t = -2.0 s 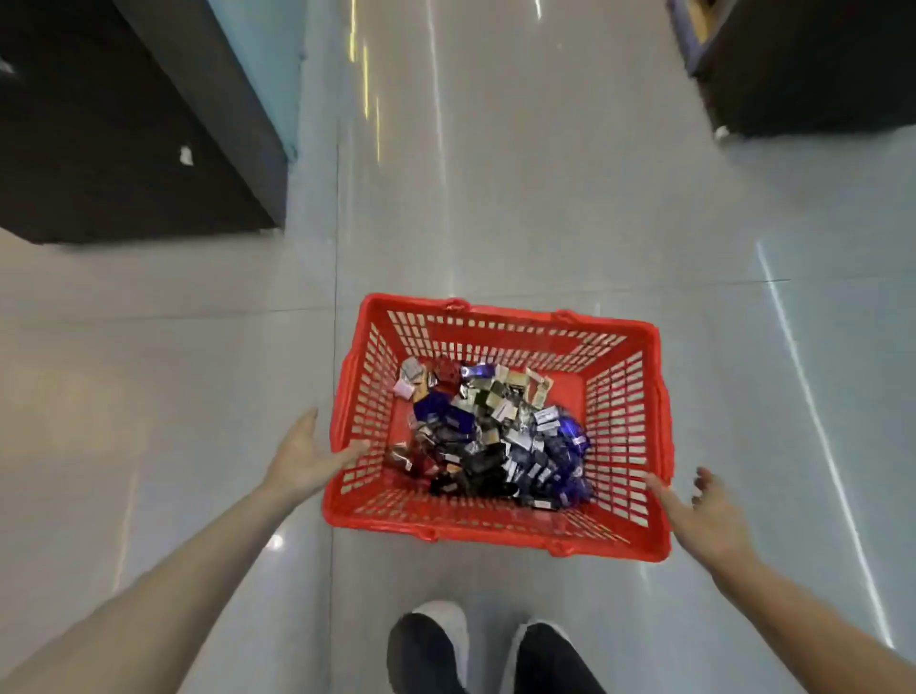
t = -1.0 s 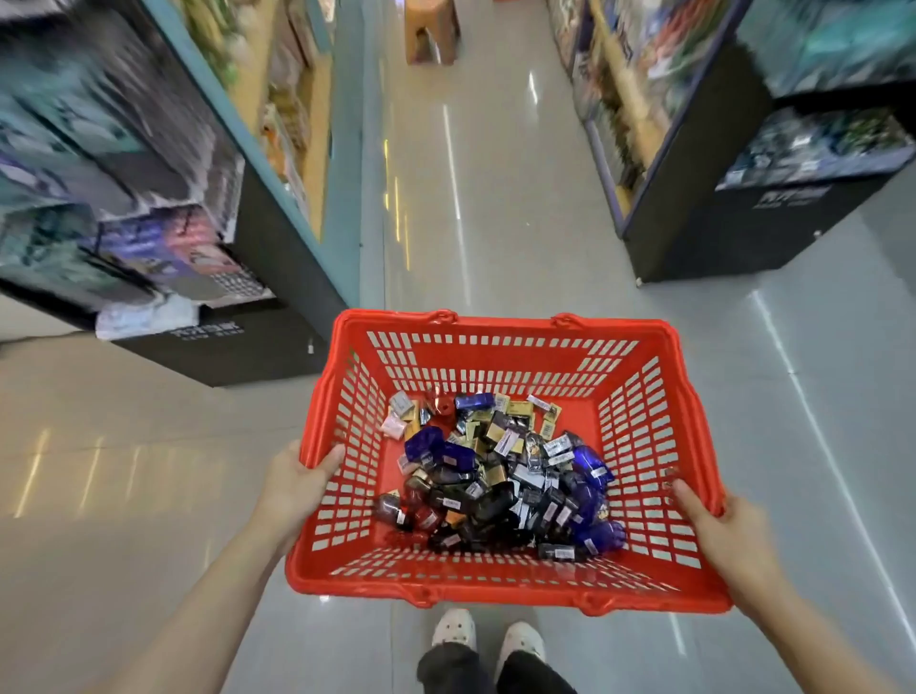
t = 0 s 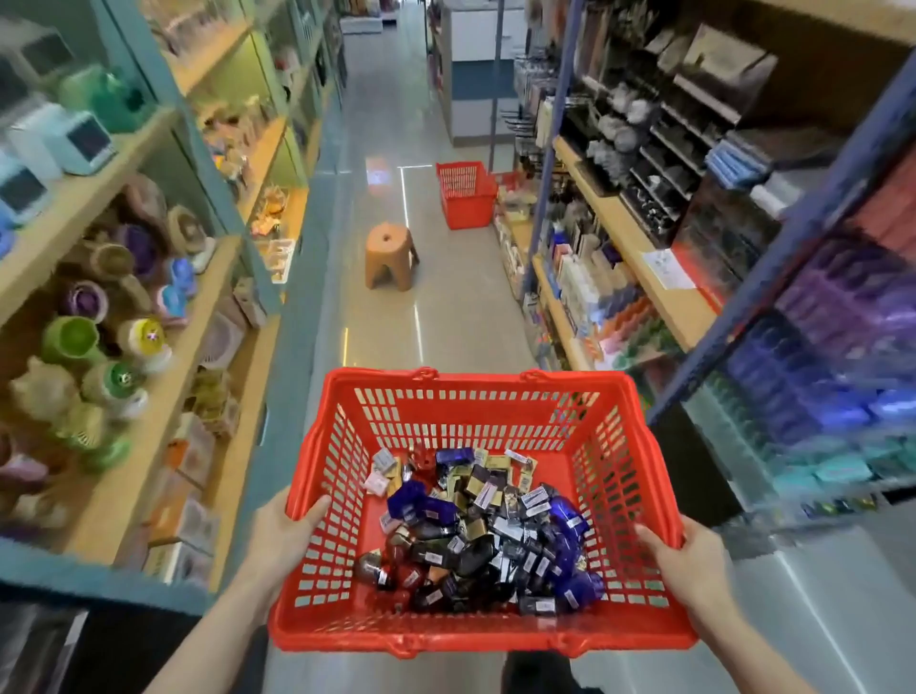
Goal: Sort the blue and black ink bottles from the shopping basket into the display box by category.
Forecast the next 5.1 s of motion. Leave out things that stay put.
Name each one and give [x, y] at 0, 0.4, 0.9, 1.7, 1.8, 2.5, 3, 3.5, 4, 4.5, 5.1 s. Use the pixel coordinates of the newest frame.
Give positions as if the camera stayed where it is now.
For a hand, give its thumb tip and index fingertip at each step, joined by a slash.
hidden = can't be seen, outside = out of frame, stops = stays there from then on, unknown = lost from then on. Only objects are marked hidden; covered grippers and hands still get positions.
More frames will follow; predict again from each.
red shopping basket of mixed small items: [481, 508] [452, 316] [436, 201] [421, 133] [428, 129] [478, 127] [482, 152] [470, 215] [467, 245] [474, 245] [479, 246]
left hand: [329, 495]/[325, 489] [340, 315]/[334, 316] [355, 179]/[351, 178] [363, 109]/[361, 112] [371, 104]/[369, 108] [448, 96]/[449, 92] [471, 119]/[473, 116] [467, 183]/[469, 182] [463, 213]/[466, 213] [466, 215]/[468, 215] [459, 208]/[467, 208]
right hand: [636, 523]/[644, 520] [559, 310]/[568, 312] [508, 211]/[515, 217] [468, 138]/[475, 143] [470, 137]/[477, 142] [503, 134]/[505, 144] [483, 160]/[484, 170] [475, 223]/[476, 232] [466, 255]/[468, 261] [477, 253]/[479, 259] [463, 229]/[475, 230]

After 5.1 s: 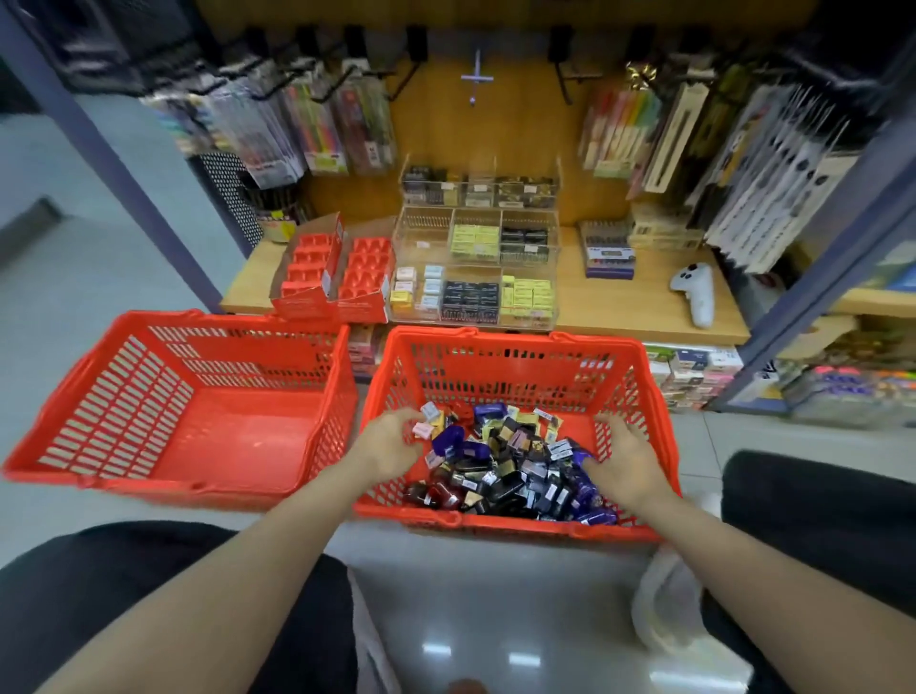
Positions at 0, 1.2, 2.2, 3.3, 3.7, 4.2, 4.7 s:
pair of blue ink bottles: [458, 445] [477, 452] [441, 415] [248, 398] [276, 451] stops
pair of black and brown ink bottles: hidden hidden [512, 443] [356, 396] [342, 459] [322, 425] [324, 420]
left hand: [417, 443]/[421, 417] [473, 470]/[475, 443] [459, 416]/[446, 401] [265, 395]/[249, 392] [288, 451]/[272, 446] [272, 419]/[279, 409] [469, 442]/[477, 429]
right hand: [585, 465]/[595, 421] [518, 512]/[494, 475] [496, 422]/[500, 416] [319, 380]/[329, 371] [307, 437]/[315, 427] [309, 411]/[293, 410] [540, 443]/[537, 436]

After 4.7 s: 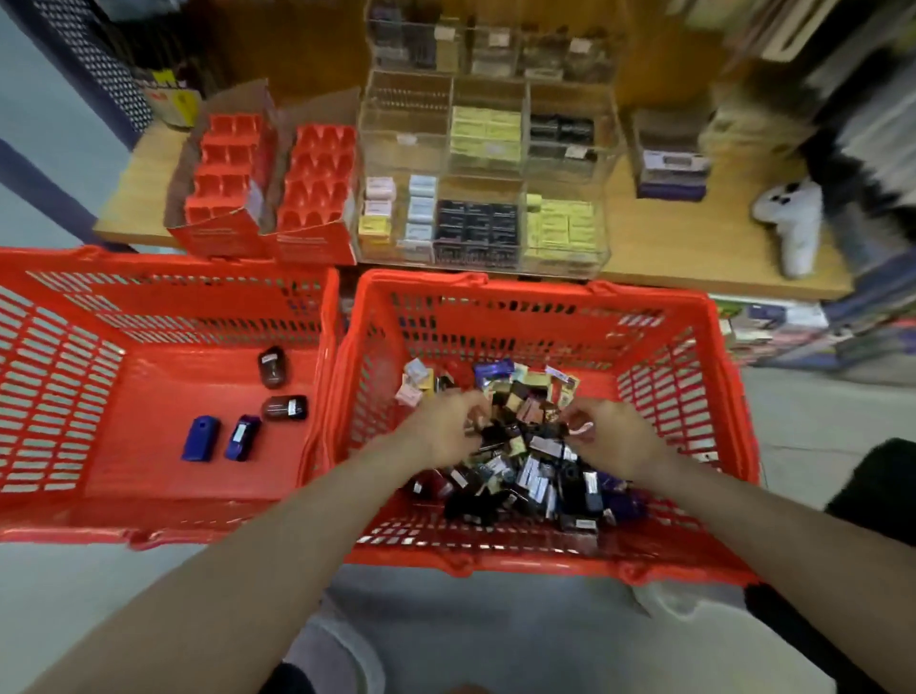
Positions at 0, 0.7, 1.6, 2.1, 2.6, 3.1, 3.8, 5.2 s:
handful of black ink bottles: hidden [486, 446] [256, 288] [229, 465] [231, 473] stops
pair of black ink bottles: hidden [569, 475] [385, 323] [279, 444] stops
handful of red and dark ink bottles: hidden hidden hidden hidden hidden [449, 463] [446, 490] [500, 483]
handful of dark gray ink bottles: hidden hidden hidden hidden hidden hidden [517, 490] [538, 467]
left hand: [476, 436]/[486, 415] [493, 459]/[492, 435] [278, 276]/[271, 281] [232, 470]/[220, 451] [229, 409]/[237, 401] [453, 485]/[453, 439] [450, 508]/[455, 478] [503, 522]/[509, 491]
right hand: [568, 436]/[563, 423] [554, 486]/[564, 447] [355, 311]/[353, 291] [272, 443]/[289, 425] [272, 399]/[253, 390] [517, 494]/[518, 483] [512, 506]/[520, 488] [531, 460]/[526, 455]

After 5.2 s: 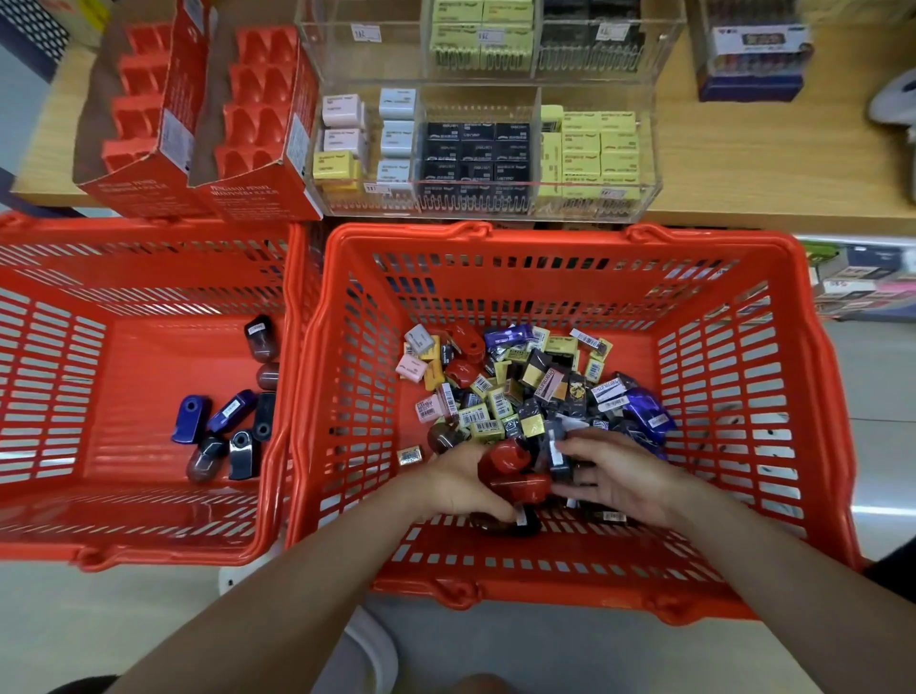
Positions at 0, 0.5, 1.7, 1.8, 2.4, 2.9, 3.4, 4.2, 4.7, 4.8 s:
handful of red and dark ink bottles: [512, 475] [468, 425] [431, 371] [408, 363] [106, 389] [206, 385] [215, 371] [230, 348] stops
handful of dark gray ink bottles: [560, 455] [532, 445] [526, 433] [495, 404] [186, 401] [240, 413] [232, 450] stops
handful of black ink bottles: hidden hidden hidden hidden hidden hidden hidden [453, 446] [503, 457] [511, 458]
left hand: [516, 522]/[524, 485] [493, 461]/[483, 413] [457, 416]/[441, 364] [433, 395]/[416, 342] [113, 424]/[94, 383] [207, 415]/[204, 385] [170, 370]/[183, 353] [461, 463]/[450, 440] [523, 477]/[508, 432] [533, 472]/[507, 429]
right hand: [550, 448]/[545, 439] [506, 438]/[509, 420] [506, 432]/[512, 407] [477, 404]/[483, 379] [166, 419]/[185, 386] [236, 426]/[258, 383] [263, 356]/[259, 341] [620, 438]/[614, 434] [586, 514]/[581, 485] [597, 516]/[584, 485]

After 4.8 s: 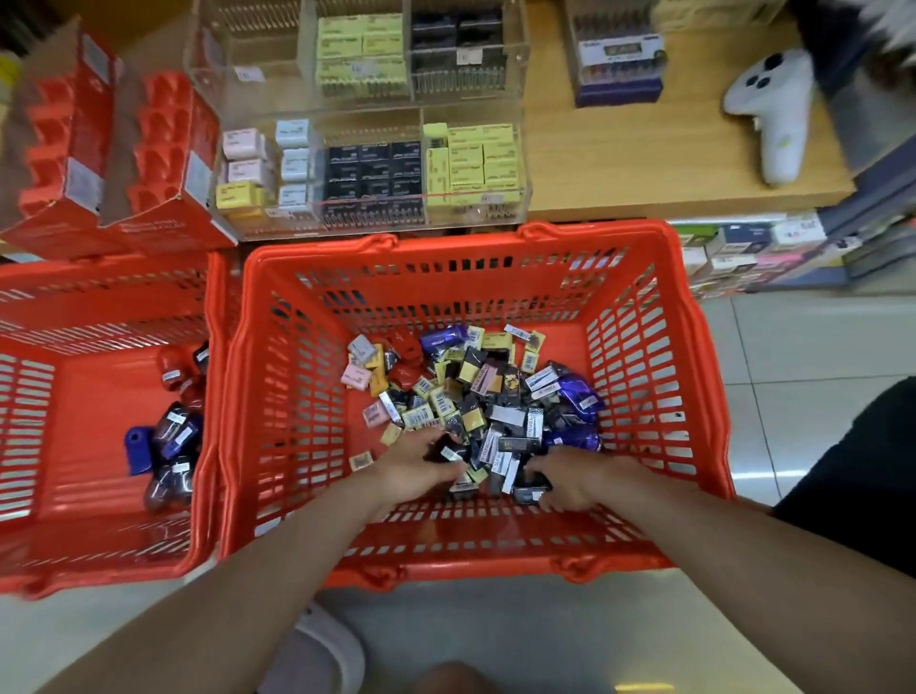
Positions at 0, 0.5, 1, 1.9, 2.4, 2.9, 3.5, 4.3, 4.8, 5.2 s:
handful of black ink bottles: [445, 451] [477, 418] [460, 407] [296, 378] [105, 422] [162, 405] [142, 404] stops
handful of blue-violet ink bottles: [575, 438] [575, 438] [560, 457] [364, 382] [151, 419] [186, 389] stops
purple and red ink bottles: hidden hidden hidden hidden hidden hidden hidden [531, 399] [394, 405] [359, 446]
left hand: [468, 462]/[447, 425] [516, 410]/[489, 404] [488, 418]/[466, 387] [301, 401]/[302, 356] [104, 441]/[75, 424] [157, 418]/[132, 385] [364, 370]/[368, 365] [507, 406]/[500, 401] [417, 418]/[412, 409] [381, 465]/[373, 448]
right hand: [536, 497]/[527, 470] [512, 422]/[519, 405] [574, 488]/[543, 434] [355, 398]/[355, 345] [139, 425]/[141, 396] [180, 404]/[201, 364] [517, 354]/[512, 351] [522, 412]/[534, 402] [557, 437]/[570, 370] [502, 443]/[528, 380]

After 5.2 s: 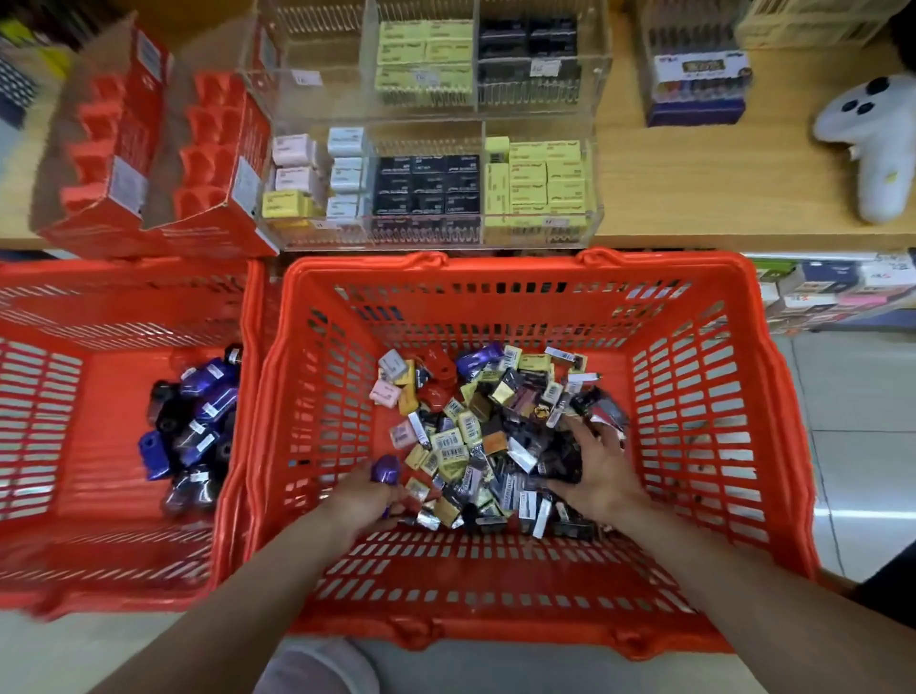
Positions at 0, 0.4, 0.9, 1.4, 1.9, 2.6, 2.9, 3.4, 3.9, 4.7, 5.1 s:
purple and red ink bottles: [385, 469] [386, 409] [425, 377] [419, 374] [299, 357] [155, 457] [170, 430] [179, 443] stops
blue and red ink bottles: [475, 361] [478, 362] [480, 365] [473, 360] [377, 351] [219, 439] [214, 432] [215, 436] stops
left hand: [407, 492]/[399, 472] [405, 413]/[398, 402] [451, 399]/[420, 367] [447, 396]/[416, 359] [340, 383]/[309, 347] [170, 480]/[163, 449] [172, 476]/[171, 433] [318, 373]/[329, 359] [483, 474]/[534, 447] [471, 515]/[483, 458] [420, 508]/[440, 499]
right hand: [537, 478]/[567, 410] [422, 394]/[419, 350] [489, 378]/[477, 339] [483, 368]/[481, 342] [351, 376]/[415, 326] [206, 462]/[203, 450] [207, 446]/[232, 408] [496, 409]/[490, 408] [529, 516]/[516, 436] [504, 463]/[558, 431] [558, 516]/[549, 492]

